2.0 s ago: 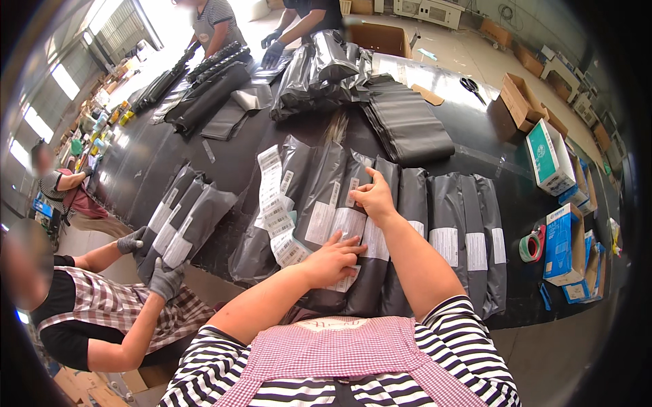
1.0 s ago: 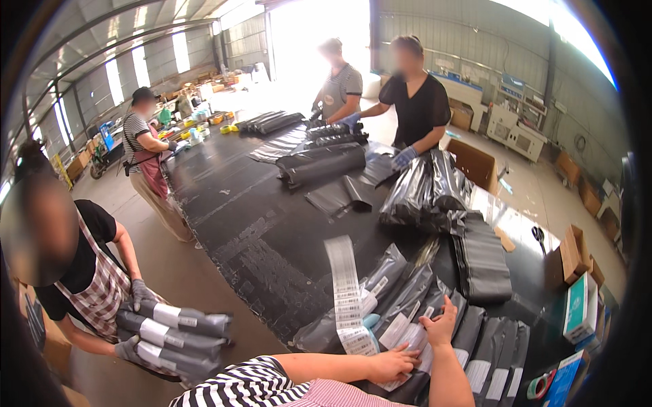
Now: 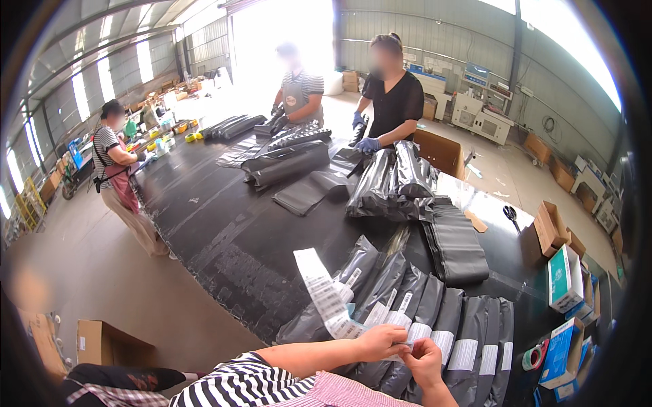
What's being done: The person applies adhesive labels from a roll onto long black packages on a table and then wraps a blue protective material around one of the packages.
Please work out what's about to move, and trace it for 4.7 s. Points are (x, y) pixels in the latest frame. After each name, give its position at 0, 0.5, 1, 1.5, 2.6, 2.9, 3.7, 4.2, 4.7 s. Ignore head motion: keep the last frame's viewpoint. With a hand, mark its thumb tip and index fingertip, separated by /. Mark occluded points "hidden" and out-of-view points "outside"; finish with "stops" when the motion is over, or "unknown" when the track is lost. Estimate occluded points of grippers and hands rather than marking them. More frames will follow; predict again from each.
barcode label strip with blue backing: (332, 308) (340, 313) (342, 316) (346, 325) (339, 332) (338, 332) (339, 353) (347, 352) (349, 353)
small barcode sticker: hidden hidden (430, 343) (459, 331) (463, 331) (467, 331) (431, 322) (426, 323) (426, 325)
left hand: (405, 351)/(396, 345) (404, 358)/(399, 352) (412, 347)/(401, 341) (410, 365)/(402, 356) (401, 369)/(399, 362) (399, 375)/(395, 366) (419, 385)/(418, 376) (414, 384)/(412, 377) (414, 384)/(412, 377)
right hand: (399, 352)/(409, 349) (406, 358)/(416, 353) (426, 344)/(429, 343) (456, 330)/(461, 324) (465, 330)/(471, 328) (467, 332)/(475, 320) (431, 323)/(433, 308) (427, 323)/(431, 309) (425, 327)/(430, 310)

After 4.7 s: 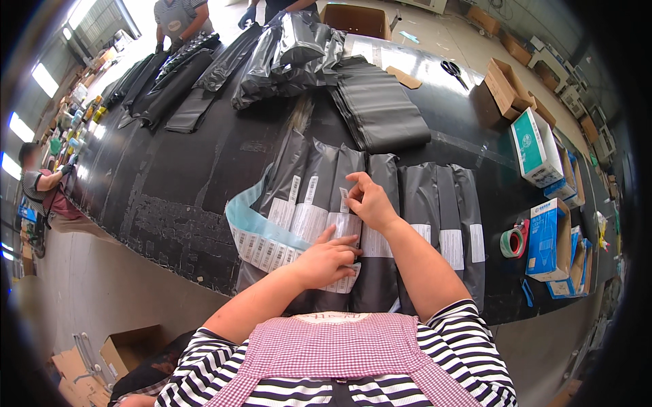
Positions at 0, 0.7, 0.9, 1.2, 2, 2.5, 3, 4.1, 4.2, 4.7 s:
barcode label strip with blue backing: (269, 249) (270, 244) (271, 242) (268, 237) (267, 241) (275, 231) (272, 237) (304, 232) (302, 234) (301, 237)
left hand: (352, 273)/(348, 264) (351, 275)/(356, 261) (350, 270)/(356, 257) (352, 267)/(354, 258) (352, 271)/(355, 257) (360, 264)/(355, 256) (367, 248)/(359, 237) (383, 265)/(379, 256) (384, 267)/(381, 258) (384, 269)/(383, 260)
right hand: (347, 202)/(349, 181) (350, 177)/(362, 171) (342, 193)/(355, 174) (341, 208)/(353, 178) (337, 212)/(347, 179) (349, 195)/(360, 171) (375, 242)/(372, 224) (383, 198)/(383, 192) (378, 195)/(378, 189) (376, 200)/(377, 193)

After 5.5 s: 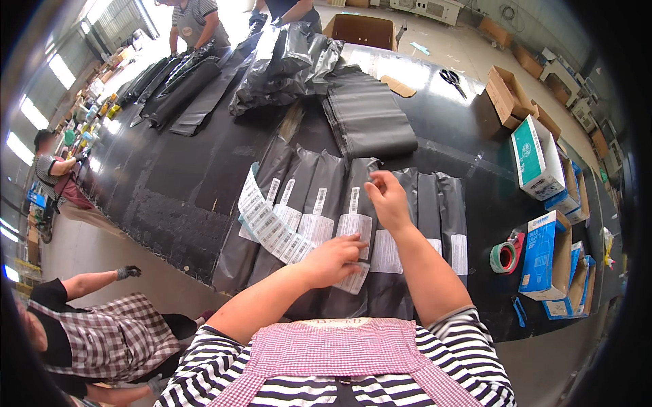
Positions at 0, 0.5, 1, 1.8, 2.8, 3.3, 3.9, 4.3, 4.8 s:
barcode label strip with blue backing: (277, 236) (292, 227) (295, 238) (303, 260) (301, 261) (310, 257) (328, 250) (341, 251) (342, 252)
small barcode sticker: hidden (376, 256) (415, 238) (390, 215) stops
small barcode sticker: hidden hidden hidden hidden hidden (407, 270) (435, 255) (429, 225) (425, 228)
left hand: (357, 269)/(351, 261) (364, 255)/(353, 248) (370, 271)/(363, 261) (395, 290)/(401, 275) (395, 290)/(393, 278) (401, 271)/(389, 263) (413, 262)/(402, 257) (424, 296)/(423, 284) (423, 295)/(421, 286)
right hand: (365, 189)/(371, 184) (373, 263)/(376, 253) (411, 236)/(410, 235) (391, 220)/(393, 215) (391, 197)/(405, 181) (400, 278)/(406, 268) (429, 258)/(431, 255) (425, 229)/(427, 227) (423, 231)/(425, 228)

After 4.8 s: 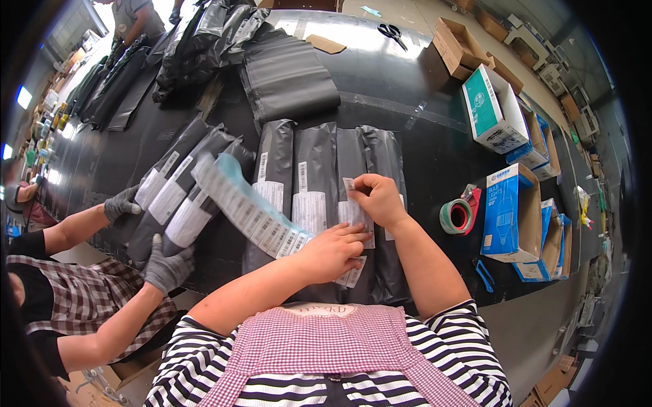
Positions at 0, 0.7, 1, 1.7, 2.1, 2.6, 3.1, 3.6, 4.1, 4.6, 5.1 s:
barcode label strip with blue backing: (260, 224) (312, 215) (272, 222) (282, 220) (280, 219) (305, 220) (299, 222) (299, 218) (322, 209) (260, 371) (302, 402)
small barcode sticker: hidden hidden hidden (375, 227) (378, 223) (393, 177) (389, 176) (388, 176) (388, 176) (379, 177) (373, 200)
long black labeled package: (390, 234) (390, 234) (390, 234) (390, 234) (390, 234) (390, 234) (390, 234) (390, 234) (405, 216) (377, 220) (362, 237)
long black labeled package: (354, 218) (354, 218) (354, 218) (354, 218) (354, 218) (354, 218) (354, 218) (354, 218) (354, 218) (343, 225) (322, 252)
long black labeled package: (309, 212) (309, 212) (309, 212) (309, 212) (309, 212) (309, 212) (309, 212) (309, 212) (309, 212) (300, 220) (277, 237)
long black labeled package: (268, 198) (268, 198) (268, 198) (268, 198) (268, 198) (268, 198) (268, 198) (268, 198) (268, 198) (257, 212) (242, 223)
left hand: (358, 265)/(355, 254) (357, 264)/(350, 255) (355, 234)/(342, 228) (358, 229)/(359, 222) (358, 221)/(341, 219) (381, 258)/(385, 245) (377, 260)/(376, 249) (375, 261)/(371, 251) (366, 292)/(357, 281) (255, 382)/(242, 378) (282, 398)/(278, 392)
right hand: (351, 192)/(354, 188) (354, 159)/(366, 140) (360, 240)/(365, 229) (373, 235)/(376, 228) (382, 218)/(382, 216) (389, 183)/(391, 175) (384, 184)/(387, 177) (378, 182)/(389, 149) (402, 172)/(404, 161) (369, 236)/(385, 204) (356, 247)/(376, 208)

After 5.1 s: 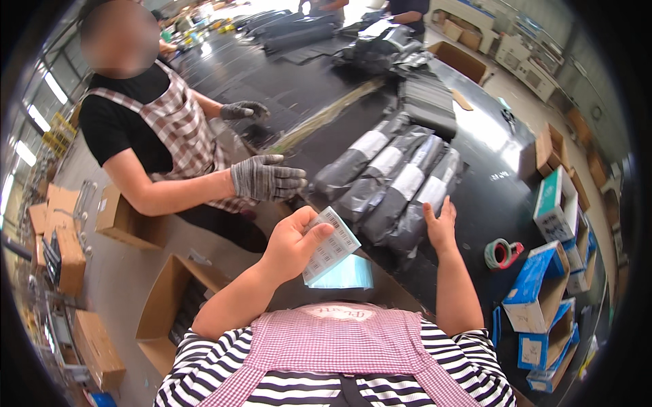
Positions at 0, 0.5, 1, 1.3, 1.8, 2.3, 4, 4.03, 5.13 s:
barcode label strip with blue backing: (332, 252) (448, 257) (447, 247) (450, 253) (430, 253) (412, 256) (309, 248) (307, 246) (270, 255)
long black labeled package: (431, 195) (455, 195) (455, 195) (455, 195) (455, 195) hidden hidden hidden hidden
light blue backing paper scrap: hidden hidden hidden hidden hidden hidden (368, 238) (370, 235) (283, 228)
left hand: (331, 226)/(322, 233) (457, 244)/(447, 240) (463, 219)/(460, 212) (446, 229)/(445, 218) (424, 232)/(429, 226) (411, 233)/(410, 227) (307, 226)/(305, 227) (305, 225)/(303, 226) (271, 238)/(273, 229)
right hand: (422, 205)/(444, 197) (462, 251)/(472, 239) (476, 224)/(480, 207) (497, 246)/(466, 207) (454, 231)/(422, 211) (426, 234)/(422, 219) (341, 211)/(345, 218) (344, 207)/(349, 215) (300, 226)/(306, 228)

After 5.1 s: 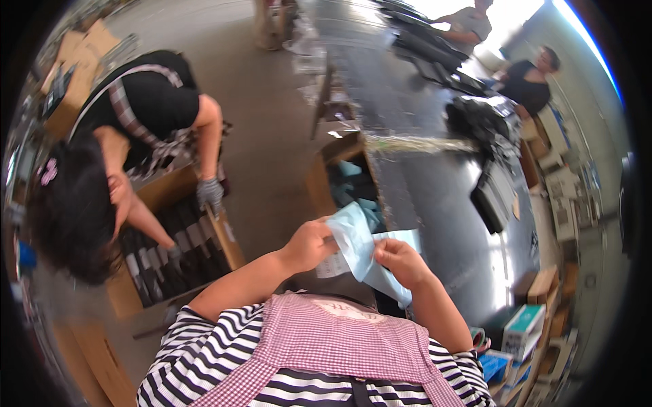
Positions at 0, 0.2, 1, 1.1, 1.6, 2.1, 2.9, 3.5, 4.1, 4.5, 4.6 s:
barcode label strip with blue backing: (334, 263) (316, 265) (288, 262) (282, 251) (294, 165) (283, 114) (307, 28) (304, 8) (339, 26) (320, 26) (315, 27)
long black plastic package: hidden hidden hidden hidden hidden (365, 31) (365, 31) (365, 31) (371, 52) (377, 53) (381, 65)
light blue backing paper scrap: (357, 240) (342, 239) hidden hidden hidden hidden hidden hidden hidden hidden hidden
left hand: (347, 247)/(352, 238) (321, 250)/(324, 244) (267, 257)/(267, 257) (264, 244)/(265, 246) (251, 133)/(257, 137) (250, 95)/(252, 100) (292, 23)/(292, 29) (306, 2)/(308, 2) (333, 25)/(339, 27) (343, 43)/(344, 45) (336, 46)/(336, 47)
right hand: (378, 251)/(379, 255) (357, 254)/(359, 253) (346, 189)/(350, 194) (325, 183)/(320, 184) (314, 192)/(309, 160) (297, 109)/(295, 87) (305, 12)/(308, 7) (302, 23)/(314, 16) (365, 55)/(387, 79) (380, 69)/(390, 73) (389, 82)/(393, 89)

